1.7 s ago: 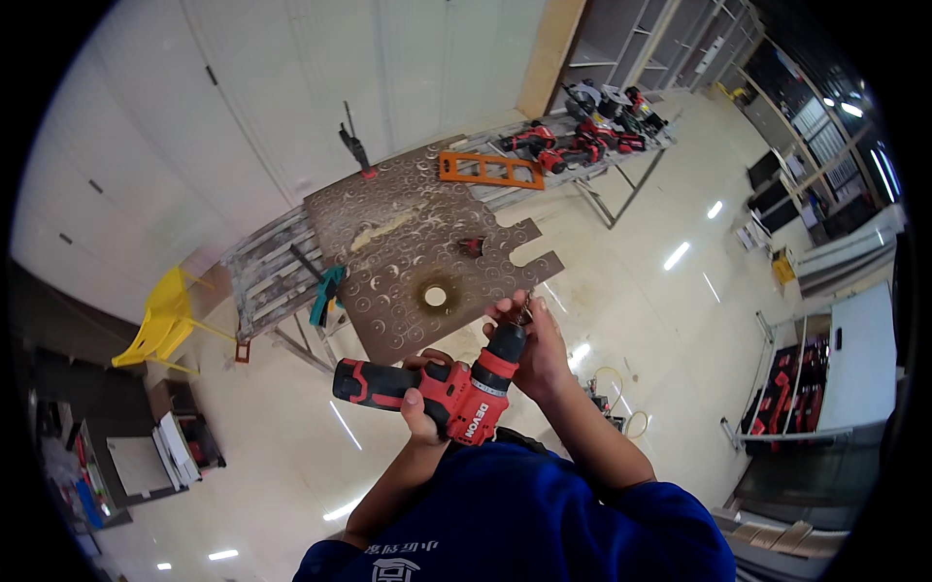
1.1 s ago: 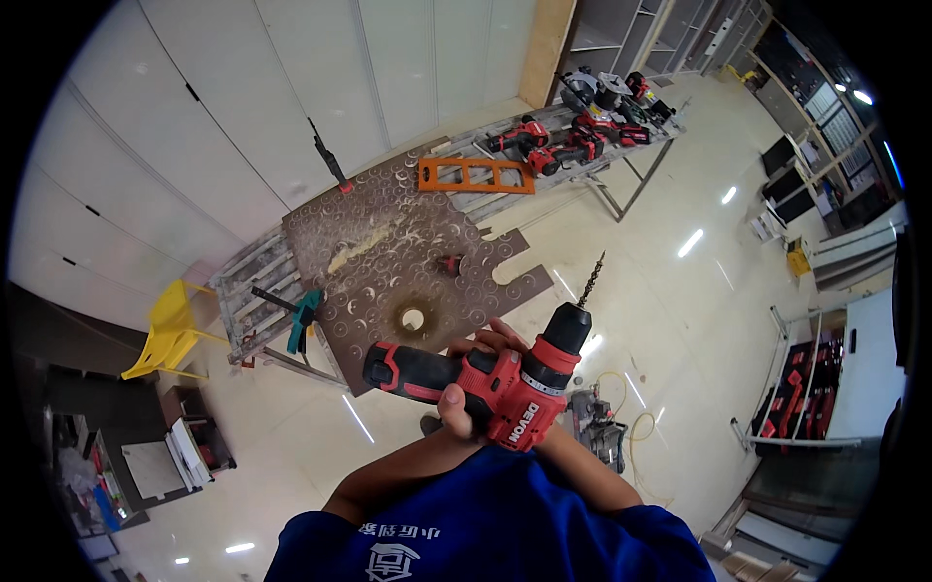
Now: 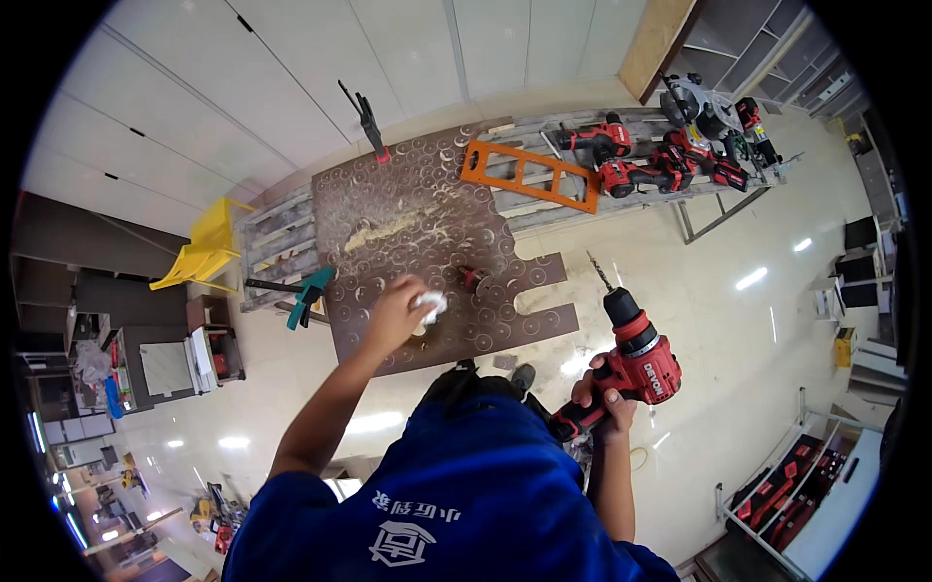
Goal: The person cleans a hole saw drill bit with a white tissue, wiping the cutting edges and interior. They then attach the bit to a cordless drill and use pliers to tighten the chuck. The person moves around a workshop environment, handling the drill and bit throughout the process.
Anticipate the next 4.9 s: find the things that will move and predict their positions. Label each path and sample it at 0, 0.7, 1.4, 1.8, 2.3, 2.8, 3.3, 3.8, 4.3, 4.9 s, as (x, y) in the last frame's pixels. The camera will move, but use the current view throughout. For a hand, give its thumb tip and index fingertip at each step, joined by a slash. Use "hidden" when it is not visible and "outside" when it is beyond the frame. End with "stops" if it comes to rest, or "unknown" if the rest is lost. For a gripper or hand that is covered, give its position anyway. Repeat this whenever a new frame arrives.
red and black cordless drill: (633, 367) (580, 356) (552, 345) (551, 342) (554, 336) (557, 341) (558, 343) (559, 338) (559, 347) (561, 347)
white tissue: (430, 306) (461, 280) (459, 287) stops
left hand: (431, 304)/(427, 286) (445, 288)/(467, 273) (453, 290)/(460, 284) stops
right hand: (609, 393)/(608, 353) (556, 375)/(555, 352) (542, 372)/(535, 347) (541, 368)/(533, 346) (544, 364)/(536, 344) (539, 364)/(540, 360) (540, 367)/(542, 365) (545, 359)/(538, 342) (538, 371)/(539, 364) (542, 370)/(543, 362)

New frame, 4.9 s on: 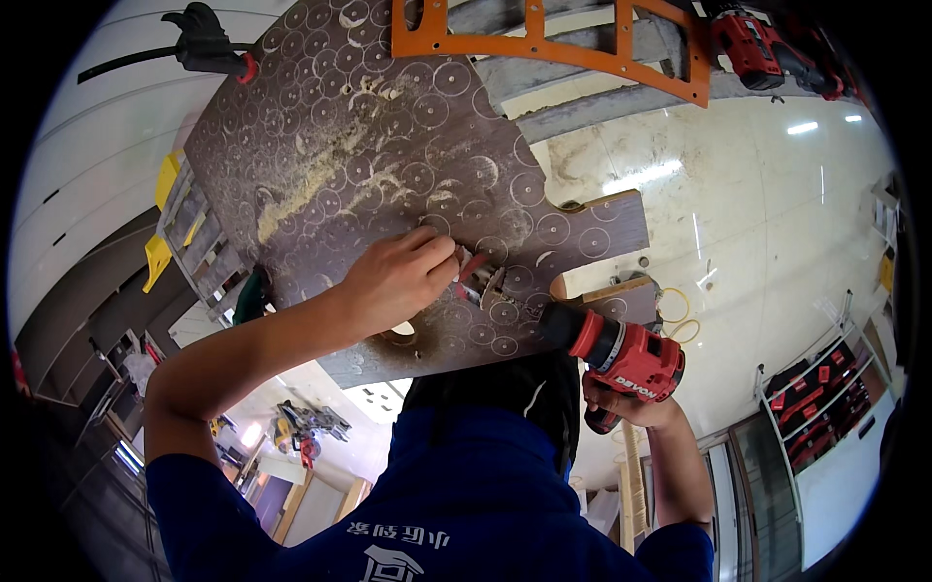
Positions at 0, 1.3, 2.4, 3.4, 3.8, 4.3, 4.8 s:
red and black cordless drill: (626, 358) (618, 348) (648, 358) (463, 247) hidden hidden hidden
red hole saw bit: (478, 278) (475, 277) (469, 267) (306, 385) (683, 468) (863, 375) hidden
white tissue: (457, 262) (449, 263) (437, 268) (325, 412) (645, 490) (850, 393) hidden
left hand: (441, 269)/(452, 260) (438, 265)/(448, 260) (425, 276)/(435, 265) (326, 417)/(339, 382) (654, 520)/(685, 426) (856, 392)/(840, 398) unknown
right hand: (593, 400)/(595, 388) (588, 389)/(584, 365) (611, 397)/(608, 367) (518, 277)/(500, 234) (624, 343)/(644, 314) (837, 369)/(841, 363) (758, 357)/(754, 355)

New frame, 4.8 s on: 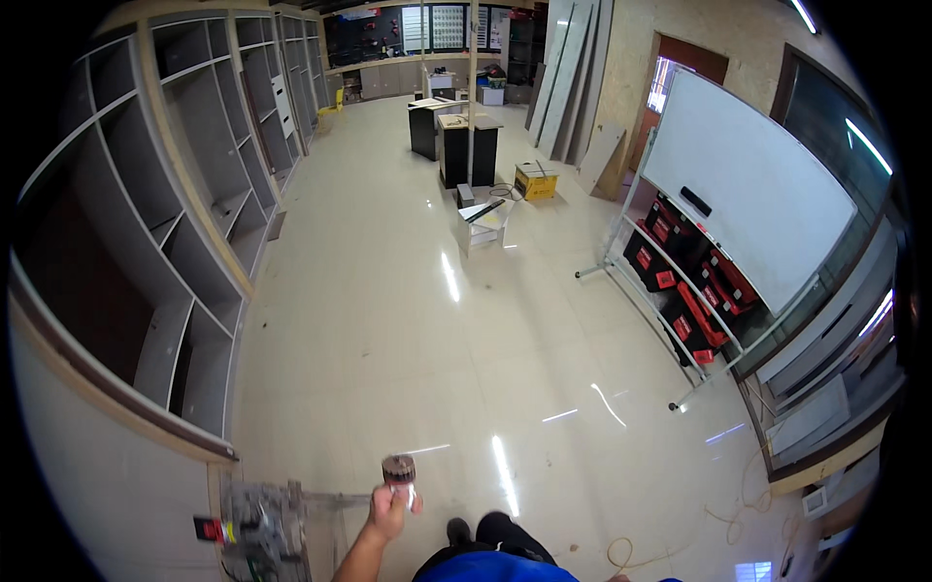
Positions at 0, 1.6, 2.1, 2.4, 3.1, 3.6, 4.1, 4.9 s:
red hole saw bit: (398, 470) (344, 133) (357, 97) (357, 90) (362, 105) (360, 101) (384, 73) (410, 52)
white tissue: (403, 495) (346, 135) (358, 99) (358, 91) hidden hidden hidden hidden
left hand: (401, 489)/(414, 504) (343, 132)/(346, 137) (358, 98)/(359, 99) (362, 91)/(360, 91) (362, 105)/(361, 106) (361, 100)/(360, 101) (385, 74)/(384, 74) (411, 53)/(410, 53)
right hand: outside (424, 138)/(424, 139) (400, 151)/(403, 154) (402, 127)/(402, 128) (395, 113)/(395, 114) (408, 78)/(408, 79) (405, 90)/(406, 91) (415, 63)/(415, 64)

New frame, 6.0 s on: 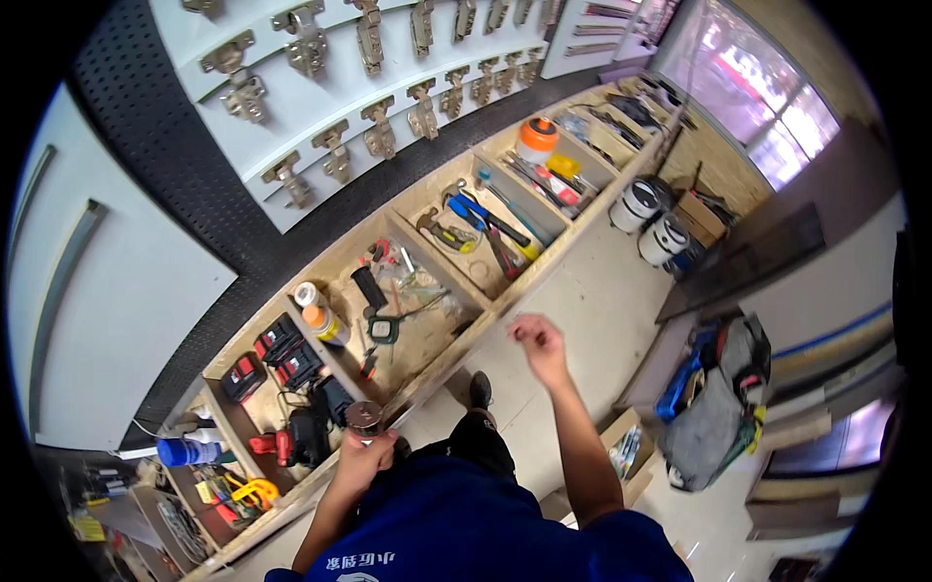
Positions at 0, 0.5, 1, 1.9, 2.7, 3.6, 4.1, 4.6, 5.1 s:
red hole saw bit: (364, 420) (413, 412) (386, 514) (302, 537) (280, 519) (248, 554) outside outside (169, 570)
white tissue: (364, 439) (424, 431) (402, 523) (318, 548) hidden (261, 567) outside hidden hidden
left hand: (394, 433)/(383, 442) (440, 411)/(447, 418) (403, 499)/(412, 506) (317, 528)/(328, 537) (299, 519)/(299, 534) (259, 549)/(264, 552) outside outside (175, 576)/(177, 576)
right hand: (519, 336)/(512, 327) (474, 230)/(471, 227) (362, 369)/(354, 366) (401, 384)/(392, 378) (346, 471)/(336, 462) (265, 517)/(258, 516) (213, 563)/(207, 565) (184, 485)/(167, 465) (190, 511)/(178, 487)

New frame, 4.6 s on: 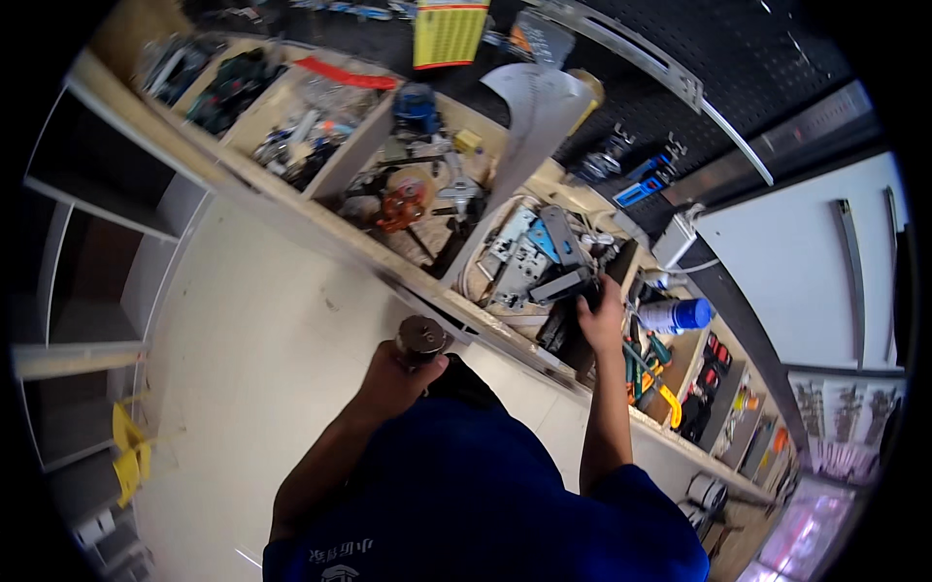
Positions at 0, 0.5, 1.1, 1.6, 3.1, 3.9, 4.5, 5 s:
red hole saw bit: (421, 339) (409, 292) (428, 256) (491, 282) (496, 312) (442, 300) (381, 453) (374, 554)
white tissue: hidden hidden hidden hidden hidden (413, 293) (369, 432) (367, 542)
pliers with green and yellow handles: hidden hidden (655, 375) (655, 375) (655, 375) (548, 443) (378, 492) (358, 559)
green-handled screwdriver: hidden hidden (668, 329) (661, 342) (670, 328) (683, 306) hidden hidden
left hand: (445, 360)/(433, 370) (420, 317)/(418, 318) (434, 289)/(418, 287) (494, 316)/(480, 313) (503, 339)/(491, 343) (436, 329)/(440, 323) (367, 457)/(376, 449) (360, 551)/(367, 548)
right hand: (582, 301)/(601, 274) (543, 311)/(571, 290) (531, 333)/(549, 319) (664, 374)/(668, 372) (677, 351)/(686, 358) (519, 443)/(540, 417) (358, 514)/(379, 521) outside

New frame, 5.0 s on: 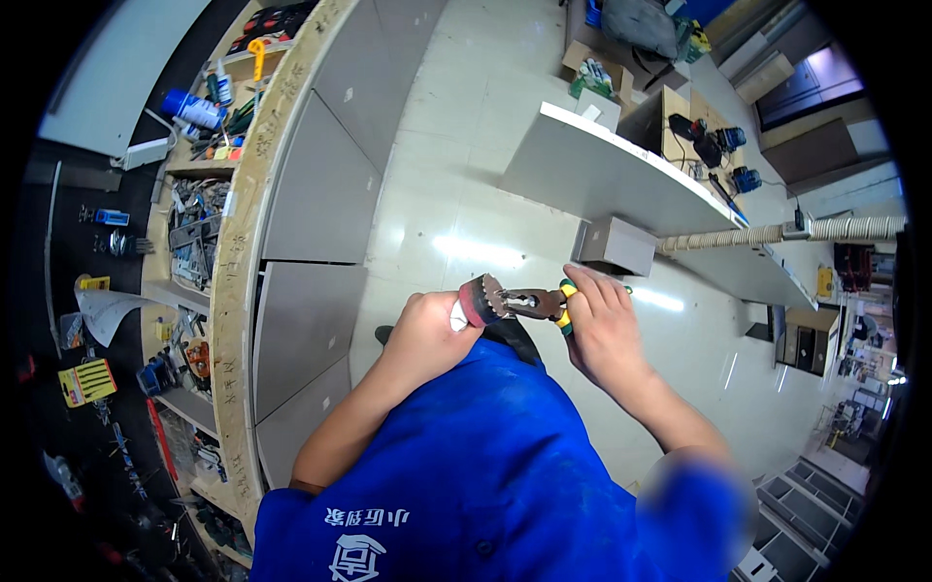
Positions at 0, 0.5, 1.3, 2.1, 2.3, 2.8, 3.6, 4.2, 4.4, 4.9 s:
red hole saw bit: (482, 301) (540, 292) (518, 331) (533, 370) (533, 371) (521, 369) (534, 367) (525, 378) (520, 369) (512, 374)
white tissue: (459, 316) (517, 296) (500, 318) (522, 352) (522, 354) (509, 353) (525, 351) (513, 364) (509, 354) (498, 360)
pliers with green and yellow handles: (553, 306) (584, 332) (534, 392) (519, 427) (518, 427) (506, 422) (519, 422) (521, 427) (508, 422) (505, 421)
left hand: (479, 322)/(475, 313) (525, 311)/(522, 303) (491, 316)/(488, 309) (515, 354)/(515, 344) (515, 351)/(513, 345) (503, 349)/(504, 344) (518, 356)/(514, 356) (504, 367)/(503, 350) (501, 361)/(499, 344) (489, 362)/(493, 345)
right hand: (573, 323)/(575, 303) (612, 349)/(616, 319) (564, 394)/(578, 359) (552, 444)/(561, 432) (550, 445)/(559, 434) (541, 443)/(549, 429) (556, 437)/(566, 430) (560, 448)/(563, 431) (543, 443)/(551, 426) (546, 438)/(548, 420)

